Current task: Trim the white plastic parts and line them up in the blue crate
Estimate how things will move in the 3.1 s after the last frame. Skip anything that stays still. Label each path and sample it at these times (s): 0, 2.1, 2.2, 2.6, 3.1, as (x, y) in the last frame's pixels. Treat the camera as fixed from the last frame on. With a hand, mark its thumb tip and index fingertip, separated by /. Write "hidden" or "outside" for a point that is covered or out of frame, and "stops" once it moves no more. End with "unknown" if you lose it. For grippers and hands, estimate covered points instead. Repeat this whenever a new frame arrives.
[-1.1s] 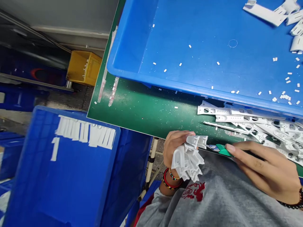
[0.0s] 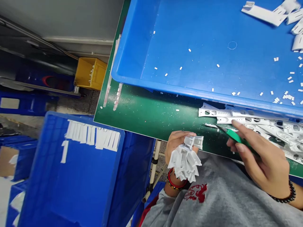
green utility knife: (235, 137) (211, 145) (220, 134) (226, 128) (228, 144)
bunch of white plastic parts: (185, 161) (165, 161) (169, 152) (181, 121) (164, 121)
long white plastic part: (194, 141) (152, 113) stops
left hand: (194, 139)/(191, 140) (168, 138)/(167, 143) unknown
right hand: (233, 143)/(224, 126) (210, 139)/(197, 125) (221, 132)/(209, 121) (230, 129)/(221, 119) (218, 147)/(217, 126)

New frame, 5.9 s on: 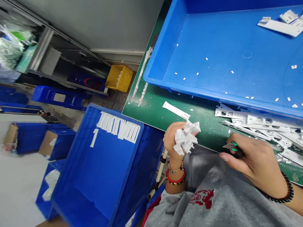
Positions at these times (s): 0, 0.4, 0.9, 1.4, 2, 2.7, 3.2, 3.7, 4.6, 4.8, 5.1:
green utility knife: (235, 147) (236, 140) (233, 136) (226, 135) (225, 130) (230, 139) (228, 142) (229, 144) (231, 139) (234, 138) (231, 140)
bunch of white plastic parts: (186, 138) (175, 112) (195, 144) (200, 149) (194, 151) (194, 152) (198, 152) (199, 153) (174, 109) (188, 133) (207, 143)
long white plastic part: (192, 128) (175, 102) (176, 108) stops
long white plastic part: hidden hidden hidden (209, 133) (207, 138) (207, 138) (210, 138) (212, 138) (178, 102) stops
left hand: (196, 130)/(189, 129) (177, 107)/(171, 110) (205, 136)/(204, 126) (213, 139)/(212, 127) (210, 141)/(210, 133) (212, 142)/(212, 131) (214, 144)/(214, 132) (213, 142)/(214, 132) (173, 108)/(172, 100) (194, 127)/(190, 115) (218, 143)/(210, 140)
right hand: (219, 155)/(233, 155) (226, 145)/(231, 147) (231, 141)/(221, 128) (229, 141)/(216, 130) (227, 134)/(217, 121) (233, 141)/(222, 143) (219, 140)/(228, 150) (219, 139)/(231, 152) (223, 140)/(230, 148) (223, 140)/(222, 136) (218, 141)/(213, 129)

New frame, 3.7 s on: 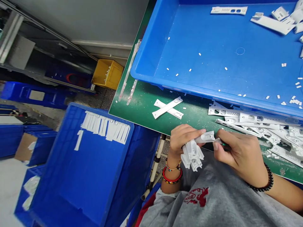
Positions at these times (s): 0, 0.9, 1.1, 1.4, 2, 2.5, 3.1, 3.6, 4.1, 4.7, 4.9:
green utility knife: (223, 144) (225, 139) (228, 138) (225, 140) (230, 137) (225, 142) (235, 138) (246, 130) (228, 149) (235, 151) (236, 150)
bunch of white plastic parts: (192, 154) (166, 108) (180, 134) (200, 143) (190, 145) (190, 149) (188, 150) (188, 151) (181, 133) (175, 118) (171, 111)
long white plastic part: (205, 137) (170, 100) (168, 99) (168, 99) (168, 99) (168, 99) (168, 99) (168, 99) (168, 99) (168, 99) hidden
long white plastic part: hidden hidden hidden hidden (208, 136) (208, 139) (208, 142) (209, 143) hidden hidden hidden
left hand: (206, 142)/(208, 132) (165, 107)/(164, 98) (187, 127)/(183, 115) (211, 143)/(204, 140) (210, 141)/(207, 135) (211, 145)/(209, 135) (209, 147)/(210, 138) (210, 147)/(209, 138) unknown
right hand: (212, 140)/(224, 152) (217, 141)/(223, 148) (216, 140)/(216, 136) (211, 142)/(206, 129) (226, 143)/(215, 130) (228, 145)/(217, 138) (233, 139)/(223, 127) (228, 133)/(220, 125) (216, 145)/(225, 151) (224, 156)/(231, 155) (224, 154)/(232, 154)

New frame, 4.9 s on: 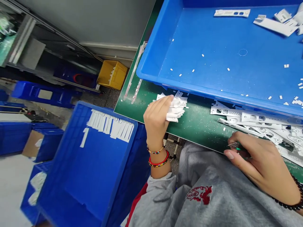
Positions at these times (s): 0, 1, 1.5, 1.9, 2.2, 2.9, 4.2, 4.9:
green utility knife: (237, 147) (228, 135) (227, 134) (226, 126) (227, 138) (227, 144) (234, 137) (226, 131)
bunch of white plastic parts: (174, 110) (197, 144) (197, 146) (196, 147) (197, 148) (199, 149) (193, 138) (202, 138)
long white plastic part: hidden (211, 132) (211, 132) (210, 136) (212, 135) (215, 136) (168, 106) (168, 106)
left hand: (170, 107)/(174, 98) (209, 133)/(214, 126) (209, 135)/(211, 127) (211, 136)/(213, 127) (210, 135)/(214, 127) (210, 134)/(216, 130) (199, 129)/(201, 126) (210, 133)/(216, 119)
right hand: (225, 150)/(233, 151) (230, 138)/(217, 133) (229, 138)/(220, 127) (230, 134)/(220, 125) (230, 137)/(224, 144) (218, 140)/(228, 154) (229, 138)/(225, 142) (226, 138)/(215, 131)

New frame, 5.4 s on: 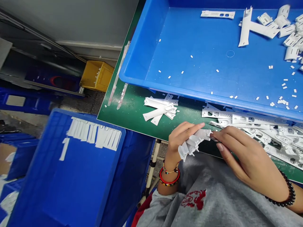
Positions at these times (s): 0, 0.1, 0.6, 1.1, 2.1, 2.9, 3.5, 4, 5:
green utility knife: (217, 140) (217, 140) (222, 127) (221, 126) (230, 148) (224, 140) (226, 142) (226, 131) (230, 144)
bunch of white plastic parts: (191, 145) (190, 146) (187, 150) (188, 149) (159, 114) (196, 137) (199, 142) (198, 144) (203, 147)
long white plastic part: (203, 134) (203, 134) (202, 140) (202, 140) hidden (156, 116) stops
long white plastic part: hidden hidden hidden hidden hidden (204, 129) (205, 131) (204, 133) (210, 134)
left hand: (203, 139)/(207, 125) (202, 138)/(207, 126) (201, 144)/(206, 134) (203, 146)/(207, 134) (156, 114)/(156, 100) (202, 139)/(206, 130) (201, 137)/(206, 125) (200, 138)/(203, 127) (205, 146)/(209, 126)
right hand: (218, 145)/(209, 141) (219, 145)/(209, 141) (223, 136)/(214, 123) (222, 135)/(213, 127) (222, 154)/(228, 157) (225, 145)/(214, 141) (222, 143)/(212, 138) (222, 136)/(216, 132) (220, 140)/(222, 149)

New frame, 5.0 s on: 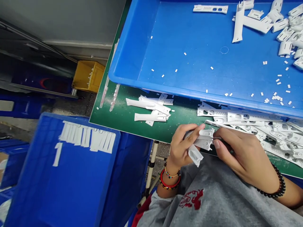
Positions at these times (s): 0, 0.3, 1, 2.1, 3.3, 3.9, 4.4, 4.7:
green utility knife: (225, 144) (226, 142) (224, 140) (224, 143) (225, 139) (237, 156) (246, 176) (240, 170)
bunch of white plastic parts: (199, 148) (203, 148) (200, 149) (198, 154) (146, 117) (131, 164) (181, 175) (183, 187)
long white plastic part: (205, 134) (209, 135) (206, 134) (209, 136) (151, 103) (153, 99) stops
left hand: (201, 146)/(204, 126) (204, 150)/(209, 126) (202, 148)/(202, 138) (199, 147)/(202, 141) (147, 110)/(149, 104) (144, 152)/(150, 139) (219, 176)/(214, 162) (226, 180)/(224, 181)
right hand: (215, 140)/(218, 149) (216, 140)/(224, 150) (216, 139)/(223, 149) (215, 140)/(227, 152) (216, 142)/(216, 141) (219, 147)/(215, 154) (221, 170)/(213, 177) (222, 168)/(213, 176)

